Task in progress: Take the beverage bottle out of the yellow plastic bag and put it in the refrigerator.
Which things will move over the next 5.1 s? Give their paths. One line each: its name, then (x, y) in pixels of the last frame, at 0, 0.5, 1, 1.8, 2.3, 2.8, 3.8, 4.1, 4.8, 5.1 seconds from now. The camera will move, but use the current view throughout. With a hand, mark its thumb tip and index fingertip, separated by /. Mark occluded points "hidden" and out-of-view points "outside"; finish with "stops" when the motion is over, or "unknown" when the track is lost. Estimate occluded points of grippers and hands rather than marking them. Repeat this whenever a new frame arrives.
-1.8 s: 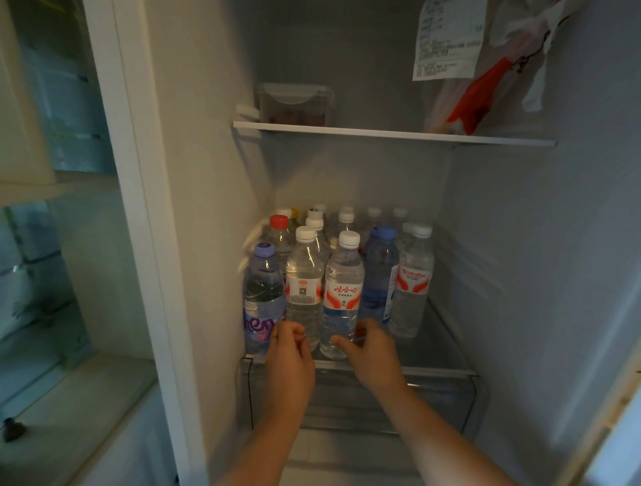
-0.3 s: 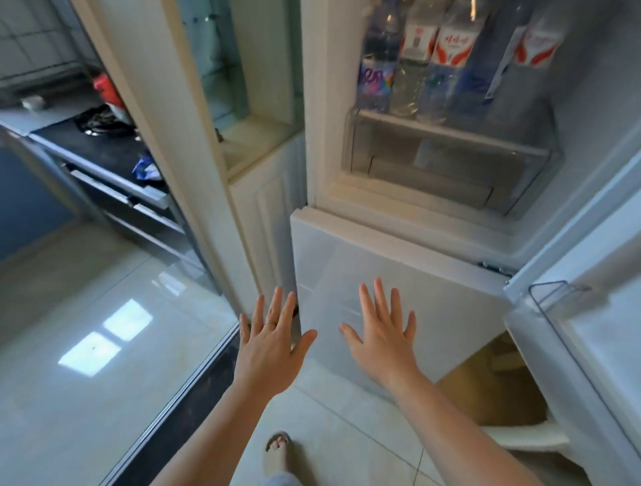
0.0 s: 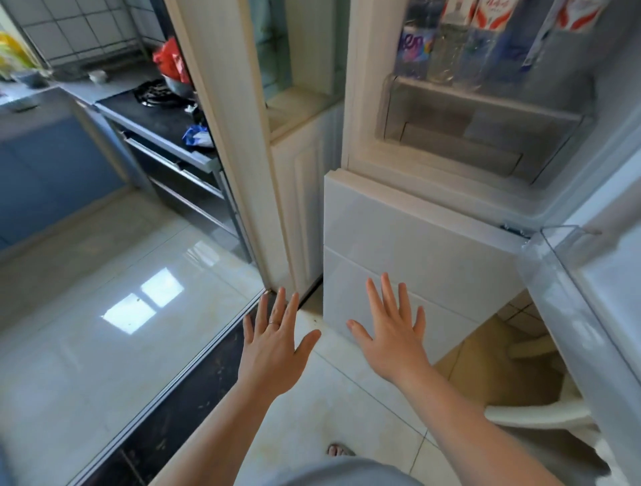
left hand: (316, 326)/(294, 287) outside/(309, 473) outside outside outside outside outside outside outside outside
right hand: (352, 315)/(372, 276) outside outside outside outside outside outside outside outside outside

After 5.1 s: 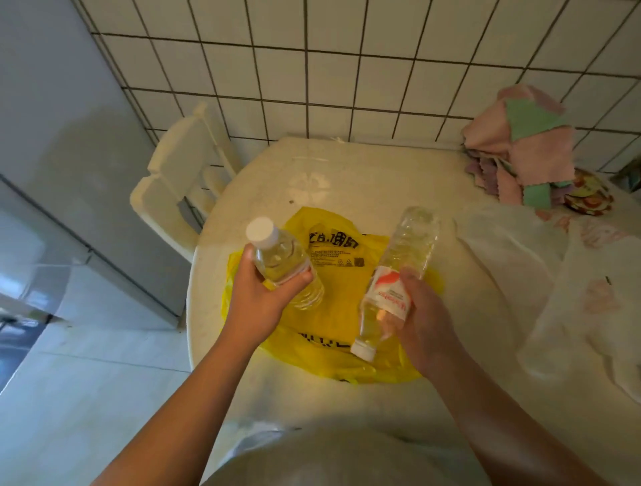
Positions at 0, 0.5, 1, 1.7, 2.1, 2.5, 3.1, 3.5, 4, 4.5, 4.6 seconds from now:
clear water bottle with white cap and red-white label: (287, 269) (255, 397) outside outside outside outside outside outside outside outside outside
clear water bottle with white cap and red-white label: (394, 284) (366, 362) outside hidden hidden hidden outside outside outside outside outside
left hand: (311, 273)/(284, 247) (287, 394)/(241, 367) outside outside outside outside outside outside outside outside outside
right hand: (394, 277)/(386, 275) (353, 377)/(350, 335) outside outside outside outside outside outside outside outside outside

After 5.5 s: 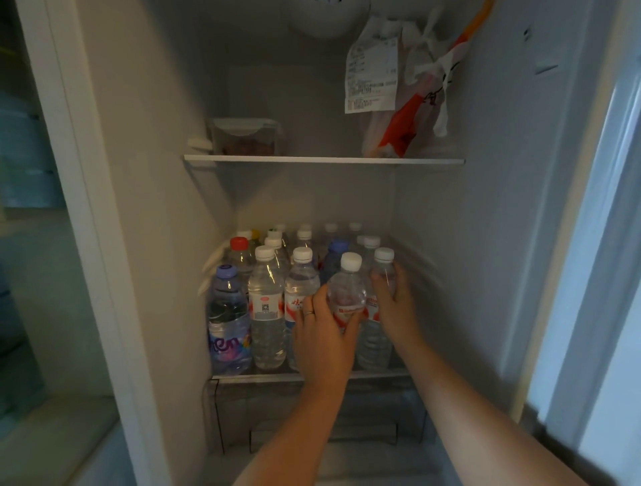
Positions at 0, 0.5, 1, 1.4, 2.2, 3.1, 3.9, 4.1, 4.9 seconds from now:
left hand: (361, 311)/(325, 285) (336, 352)/(324, 340) (338, 359)/(325, 349) (308, 457)/(292, 407) outside unknown
right hand: (375, 270)/(377, 256) (357, 346)/(375, 308) (361, 353)/(372, 322) (339, 428)/(361, 383) outside unknown

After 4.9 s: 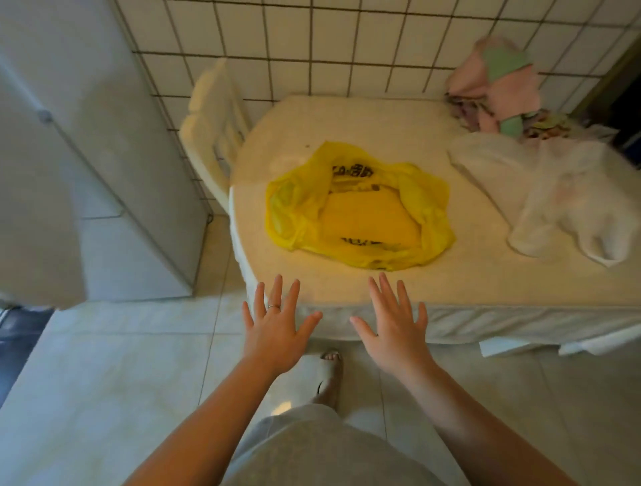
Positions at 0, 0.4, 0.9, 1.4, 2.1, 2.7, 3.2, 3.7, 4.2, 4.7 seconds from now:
Ganten water bottle with purple cap: hidden hidden hidden (419, 192) (415, 190) (379, 188) (346, 195) (336, 195) (337, 194) (354, 189)
yellow plastic bag: (359, 208) (359, 208) (352, 215) (371, 198) (371, 192) (365, 205) (349, 204) (340, 213) stops
left hand: (318, 311)/(295, 277) (381, 241)/(368, 225) (392, 191)/(405, 160) (411, 157)/(416, 155) (376, 185)/(374, 177) (313, 204)/(307, 188) (251, 192)/(256, 187) (303, 209)/(300, 186) (300, 205)/(273, 192) (301, 184)/(289, 197)
right hand: (351, 312)/(370, 275) (411, 233)/(424, 202) (422, 215)/(435, 189) (457, 192)/(456, 192) (408, 191)/(421, 176) (370, 191)/(384, 164) (333, 193)/(348, 166) (325, 194)/(337, 168) (323, 192)/(335, 168) (350, 178)/(352, 171)

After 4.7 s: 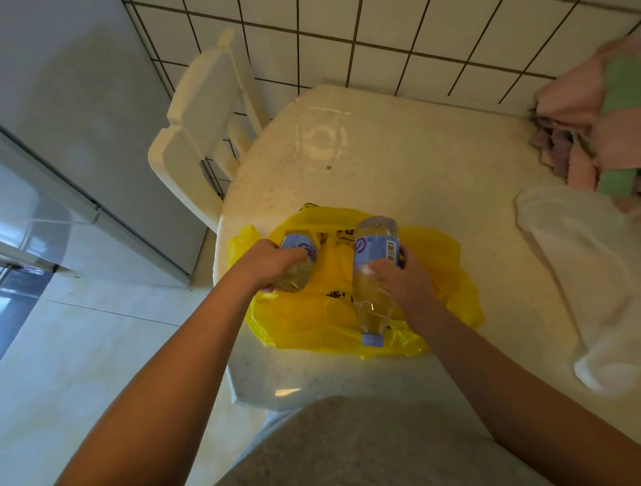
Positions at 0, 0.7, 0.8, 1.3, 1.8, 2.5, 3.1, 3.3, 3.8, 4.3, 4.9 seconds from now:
Ganten water bottle with purple cap: (375, 276) (391, 308) (399, 318) (377, 356) outside outside outside outside outside outside hidden
Ganten water bottle with purple cap: (295, 260) (304, 292) (310, 313) (271, 425) outside outside outside outside outside outside hidden
left hand: (304, 251)/(286, 259) (304, 272)/(329, 301) (312, 295)/(335, 322) (265, 448)/(287, 421) outside outside outside outside outside outside unknown
right hand: (371, 262)/(377, 248) (400, 274)/(373, 284) (414, 266)/(383, 281) (411, 335)/(398, 316) outside outside outside outside outside outside unknown

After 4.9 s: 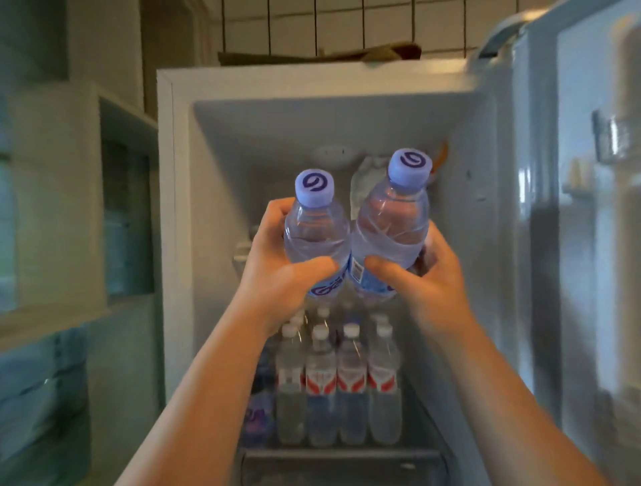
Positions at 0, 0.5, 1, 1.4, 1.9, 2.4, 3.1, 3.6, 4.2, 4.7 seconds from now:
Ganten water bottle with purple cap: (390, 230) (363, 201) (355, 226) (349, 235) (345, 234) (345, 238) (354, 236) (354, 236) hidden hidden
Ganten water bottle with purple cap: (317, 238) (314, 211) (315, 231) (314, 237) (313, 235) (321, 236) (322, 236) (322, 236) hidden hidden
left hand: (329, 266)/(315, 222) (324, 230)/(316, 192) (319, 251)/(319, 214) (328, 255)/(318, 207) (311, 237)/(309, 219) (318, 231)/(317, 230) (317, 228)/(313, 207) (305, 417)/(307, 392) outside outside
right hand: (365, 259)/(383, 216) (346, 221)/(363, 182) (341, 249)/(351, 206) (330, 263)/(360, 207) (341, 232)/(348, 213) (346, 231)/(341, 227) (350, 236)/(353, 214) (338, 404)/(342, 372) outside outside

